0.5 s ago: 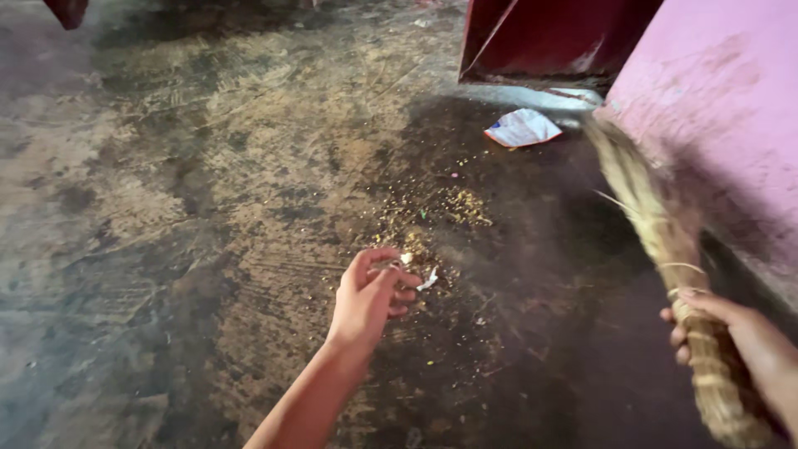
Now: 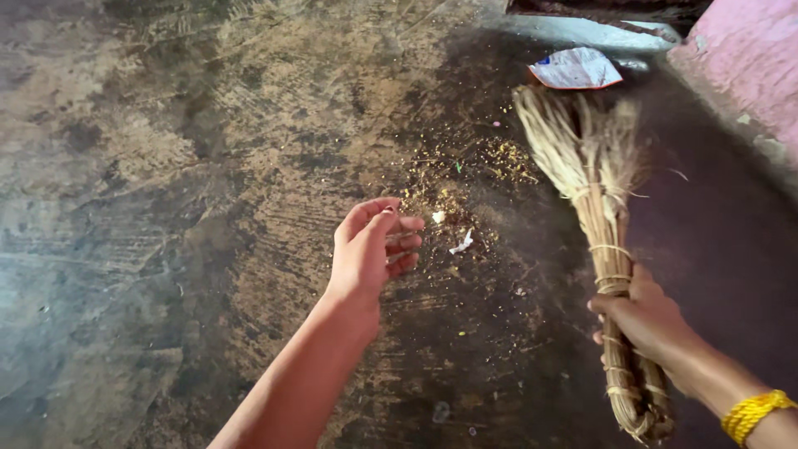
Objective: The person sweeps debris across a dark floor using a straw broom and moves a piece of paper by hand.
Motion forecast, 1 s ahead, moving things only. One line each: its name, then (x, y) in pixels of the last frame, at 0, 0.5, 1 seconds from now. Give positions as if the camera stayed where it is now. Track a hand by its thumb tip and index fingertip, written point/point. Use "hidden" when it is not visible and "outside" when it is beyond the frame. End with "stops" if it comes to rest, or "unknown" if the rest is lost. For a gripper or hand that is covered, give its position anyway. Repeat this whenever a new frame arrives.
straw broom: (607, 243) (519, 273) (619, 285)
pile of crumbs and debris: (461, 187) (423, 224) (405, 216)
left hand: (388, 212)/(395, 204) (362, 210)/(370, 201) (355, 207)/(364, 197)
right hand: (591, 303)/(612, 275) (563, 366)/(563, 311) (616, 366)/(634, 333)

